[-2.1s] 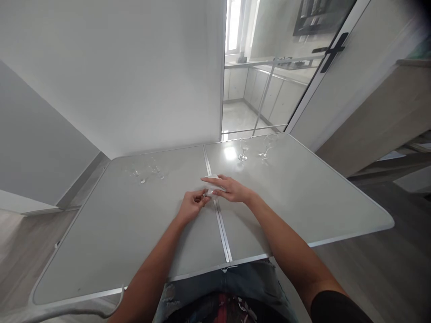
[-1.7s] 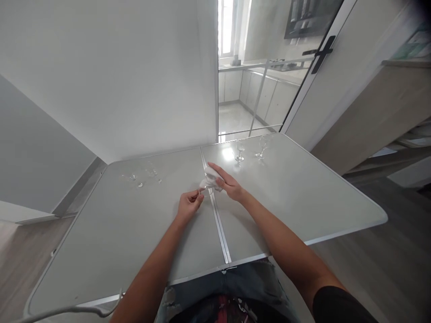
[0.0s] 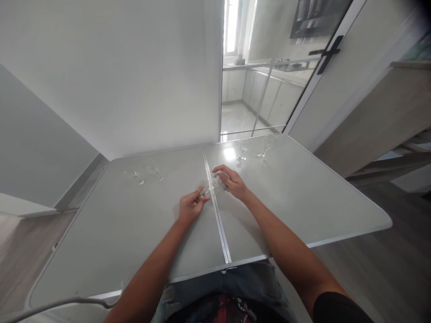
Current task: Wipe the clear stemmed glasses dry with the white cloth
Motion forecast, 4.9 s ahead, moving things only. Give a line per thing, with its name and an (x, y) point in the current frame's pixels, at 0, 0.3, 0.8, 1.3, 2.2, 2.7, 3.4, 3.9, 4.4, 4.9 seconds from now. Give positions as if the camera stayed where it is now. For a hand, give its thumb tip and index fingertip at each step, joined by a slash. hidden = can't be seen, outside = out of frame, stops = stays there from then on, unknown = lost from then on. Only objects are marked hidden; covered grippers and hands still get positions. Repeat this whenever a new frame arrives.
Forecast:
white cloth: (220, 181) (223, 167) (205, 174) (202, 172) (205, 179) (208, 187) (202, 193) (206, 197) (204, 200) (203, 192)
clear stemmed glass: (211, 188) (208, 186) (206, 188) (201, 186) (203, 183) (207, 191) (195, 184) stops
left hand: (208, 197)/(205, 187) (206, 195)/(202, 184) (205, 195)/(202, 185) (200, 189)/(201, 189) (202, 191)/(193, 189) (209, 199)/(205, 203) (193, 188)/(190, 175) (196, 187)/(188, 175) stops
right hand: (221, 171)/(215, 173) (226, 166)/(221, 161) (212, 187)/(202, 177) (205, 191)/(196, 184) (216, 175)/(208, 170) (207, 183)/(202, 181) (201, 187)/(198, 187) (201, 191)/(199, 191) (198, 196)/(200, 197) (199, 195)/(200, 193)

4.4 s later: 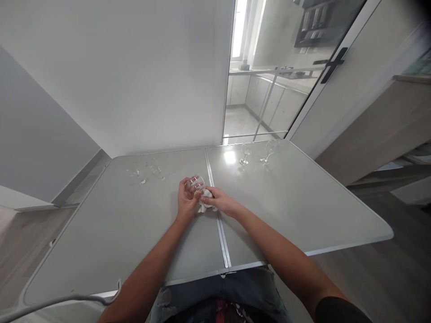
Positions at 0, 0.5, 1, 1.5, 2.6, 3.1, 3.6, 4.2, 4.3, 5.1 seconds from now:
white cloth: (206, 201) (205, 193) (205, 191) (204, 190) (206, 196) (208, 191) (205, 194) (206, 197) (209, 199) (215, 200)
clear stemmed glass: (197, 186) (197, 186) (196, 187) (196, 186) (192, 191) (190, 191) (190, 190) (190, 190) (189, 189) (196, 186)
left hand: (201, 192)/(191, 180) (201, 191)/(191, 178) (201, 191)/(190, 175) (202, 191)/(191, 175) (205, 190)/(197, 188) stops
right hand: (201, 197)/(202, 199) (201, 196)/(202, 195) (204, 195)/(203, 192) (205, 195)/(204, 191) (207, 185)/(205, 186) (210, 186)/(207, 182) (209, 188)/(207, 186) (211, 190)/(209, 189) (211, 191)/(209, 189) (206, 190)/(207, 187)

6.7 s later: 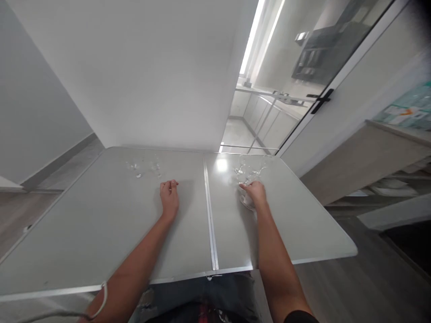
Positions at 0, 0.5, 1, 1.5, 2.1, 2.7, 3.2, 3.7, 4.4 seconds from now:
white cloth: (246, 197) (228, 204) (226, 195) (217, 184) (221, 187) stops
clear stemmed glass: (156, 167) (158, 170) (187, 173) (210, 188) (215, 189) stops
left hand: (175, 181)/(180, 185) (169, 176)/(154, 174) (191, 177)/(185, 173) (208, 196)/(204, 186) (207, 196)/(210, 185) (211, 198)/(213, 187) stops
right hand: (243, 186)/(247, 189) (225, 197)/(217, 187) (229, 177)/(226, 178) (219, 187)/(218, 171) (225, 193)/(225, 174) (223, 193)/(217, 178) (225, 187)/(220, 178) (228, 184)/(220, 180) (229, 185)/(221, 178)

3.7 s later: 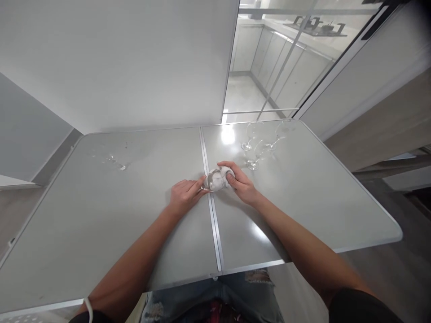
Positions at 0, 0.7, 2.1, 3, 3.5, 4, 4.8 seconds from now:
white cloth: (220, 178) (222, 179) (229, 171) (221, 182) (217, 185) (219, 192) (222, 197)
left hand: (207, 189)/(207, 176) (209, 190)/(207, 177) (206, 186)/(205, 174) (208, 191)/(205, 191) (207, 193)/(204, 195) (206, 184)/(201, 190) (202, 182)/(198, 190)
right hand: (230, 173)/(219, 165) (230, 173)/(220, 163) (242, 162)/(239, 153) (227, 168)/(216, 173) (212, 190)/(207, 188) (225, 177)/(216, 163) (227, 178)/(211, 173)

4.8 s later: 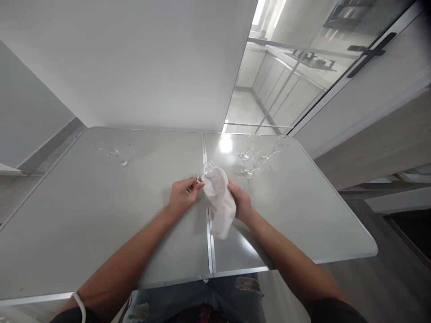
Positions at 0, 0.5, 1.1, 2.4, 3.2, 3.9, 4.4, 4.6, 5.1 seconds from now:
white cloth: (220, 200) (217, 191) (207, 196) (209, 207) (223, 195) (223, 182) (222, 181) (219, 185) (235, 180)
clear stemmed glass: (210, 178) (215, 186) (209, 177) (203, 181) (202, 181) (201, 182) (200, 181) (200, 182) (201, 178)
left hand: (203, 184)/(197, 191) (209, 193)/(202, 200) (207, 193)/(209, 193) (203, 190)/(204, 170) (201, 191)/(201, 171) (210, 193)/(202, 174) (209, 192)/(201, 173) (210, 194)/(203, 174) (209, 189)/(200, 171)
right hand: (227, 182)/(212, 176) (218, 194)/(220, 170) (208, 190)/(206, 186) (204, 199)/(205, 192) (224, 178)/(219, 184) (222, 179)/(220, 181) (225, 176)/(220, 184) (220, 179)/(217, 191) (237, 184)/(229, 170)

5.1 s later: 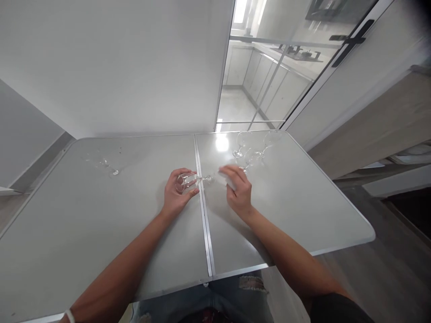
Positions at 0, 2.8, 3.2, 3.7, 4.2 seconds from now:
white cloth: (226, 179) (272, 201) (211, 186) (190, 173) (188, 183)
clear stemmed glass: (192, 181) (255, 164) stops
clear stemmed glass: (106, 164) (94, 168) (161, 170) (182, 178) (183, 185)
left hand: (201, 192)/(190, 174) (101, 169)/(89, 164) (168, 178)/(159, 164) (183, 188)/(180, 172) (189, 193)/(186, 176)
right hand: (229, 183)/(219, 171) (277, 188)/(272, 183) (211, 172)/(213, 174) (193, 176)/(203, 178) (192, 189)/(193, 161)

